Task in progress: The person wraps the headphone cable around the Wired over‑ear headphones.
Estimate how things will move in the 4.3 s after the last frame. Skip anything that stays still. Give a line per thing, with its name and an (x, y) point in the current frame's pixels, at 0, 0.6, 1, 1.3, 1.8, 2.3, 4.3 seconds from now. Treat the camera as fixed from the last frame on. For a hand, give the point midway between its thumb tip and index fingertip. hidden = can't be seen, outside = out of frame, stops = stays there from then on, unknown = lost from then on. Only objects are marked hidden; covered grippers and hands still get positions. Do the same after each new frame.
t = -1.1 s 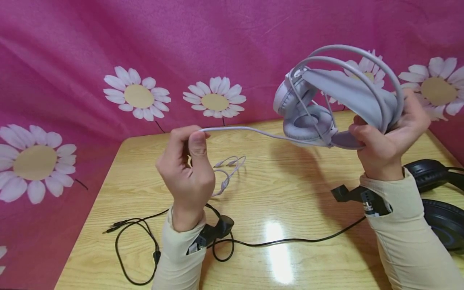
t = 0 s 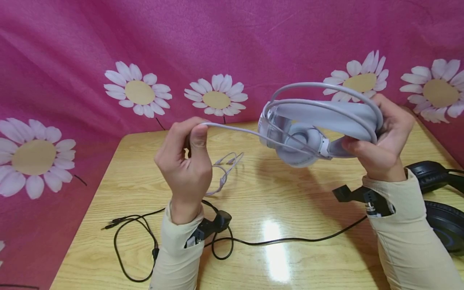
white wired over-ear headphones: (315, 126) (309, 140) (311, 141) (311, 144) (309, 162) (297, 174) (314, 107)
left hand: (209, 125) (204, 118) (202, 116) (201, 115) (214, 118) (235, 125) unknown
right hand: (347, 128) (350, 135) (351, 136) (350, 131) (361, 147) (360, 151) (389, 124)

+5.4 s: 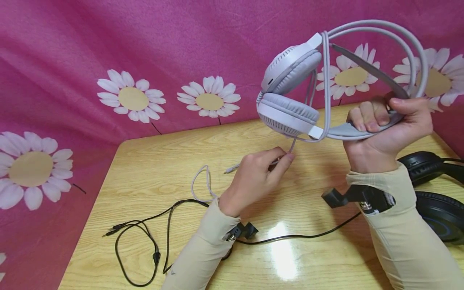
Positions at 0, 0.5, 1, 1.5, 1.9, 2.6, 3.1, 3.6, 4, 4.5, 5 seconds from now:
white wired over-ear headphones: (330, 86) (333, 86) (339, 83) (345, 79) (365, 72) (373, 68) (381, 64) (369, 68) (346, 80) (324, 95) (346, 82)
left hand: (289, 161) (288, 166) (289, 172) (278, 166) (271, 165) (257, 162) (254, 158) (252, 149) (252, 147) (248, 155) (236, 143)
right hand: (392, 112) (388, 113) (392, 111) (397, 109) (416, 106) (429, 110) (441, 110) (416, 108) (384, 96) (355, 99) (380, 92)

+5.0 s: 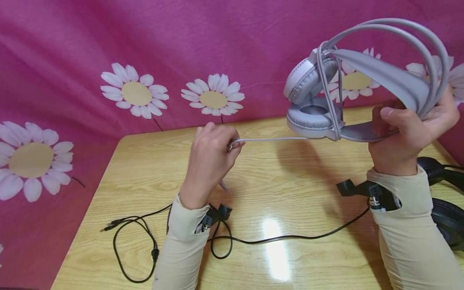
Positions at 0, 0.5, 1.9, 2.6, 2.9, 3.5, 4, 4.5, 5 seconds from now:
white wired over-ear headphones: (354, 85) (370, 77) (380, 75) (378, 75) (376, 75) (375, 76) (378, 75) (370, 80) (338, 94)
left hand: (240, 142) (228, 135) (240, 132) (245, 135) (246, 133) (247, 136) (246, 142) (238, 143) (222, 126)
right hand: (388, 95) (406, 98) (412, 98) (413, 97) (411, 97) (411, 98) (410, 98) (406, 94) (368, 105)

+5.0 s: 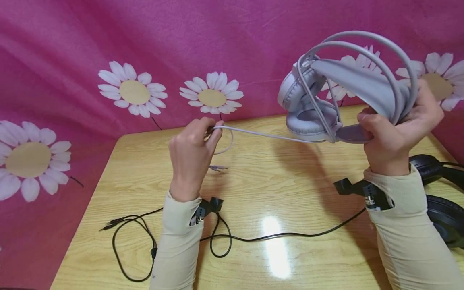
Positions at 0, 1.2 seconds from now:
white wired over-ear headphones: (339, 91) (314, 130)
right hand: (370, 102) (334, 127)

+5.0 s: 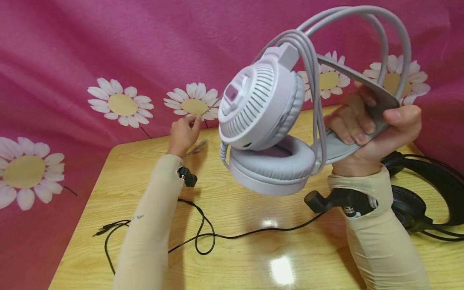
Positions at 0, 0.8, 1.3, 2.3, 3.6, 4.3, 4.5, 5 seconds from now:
white wired over-ear headphones: (304, 109) (333, 78) (347, 66) (353, 66) (342, 73) (322, 82) (317, 85) (305, 90)
left hand: (205, 121) (219, 135) (223, 146) (233, 179) (240, 197) (223, 174) (219, 170) (216, 160)
right hand: (375, 113) (396, 100) (407, 103) (404, 104) (381, 106) (360, 105) (353, 102) (341, 98)

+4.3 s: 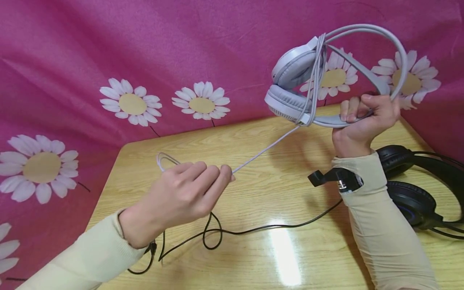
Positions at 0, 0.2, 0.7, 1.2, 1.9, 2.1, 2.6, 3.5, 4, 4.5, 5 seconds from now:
white wired over-ear headphones: (328, 79) (323, 83) (311, 88) (299, 93) (283, 101) (280, 106) (270, 124) (266, 145) (268, 146) (264, 143) (264, 142)
left hand: (230, 170) (226, 166) (223, 156) (212, 141) (181, 123) (179, 117) (183, 114) (201, 116) (214, 117) (223, 118) (227, 115)
right hand: (367, 102) (360, 99) (347, 95) (338, 103) (330, 109) (328, 112) (314, 121) (309, 122) (317, 120) (319, 120) (328, 123)

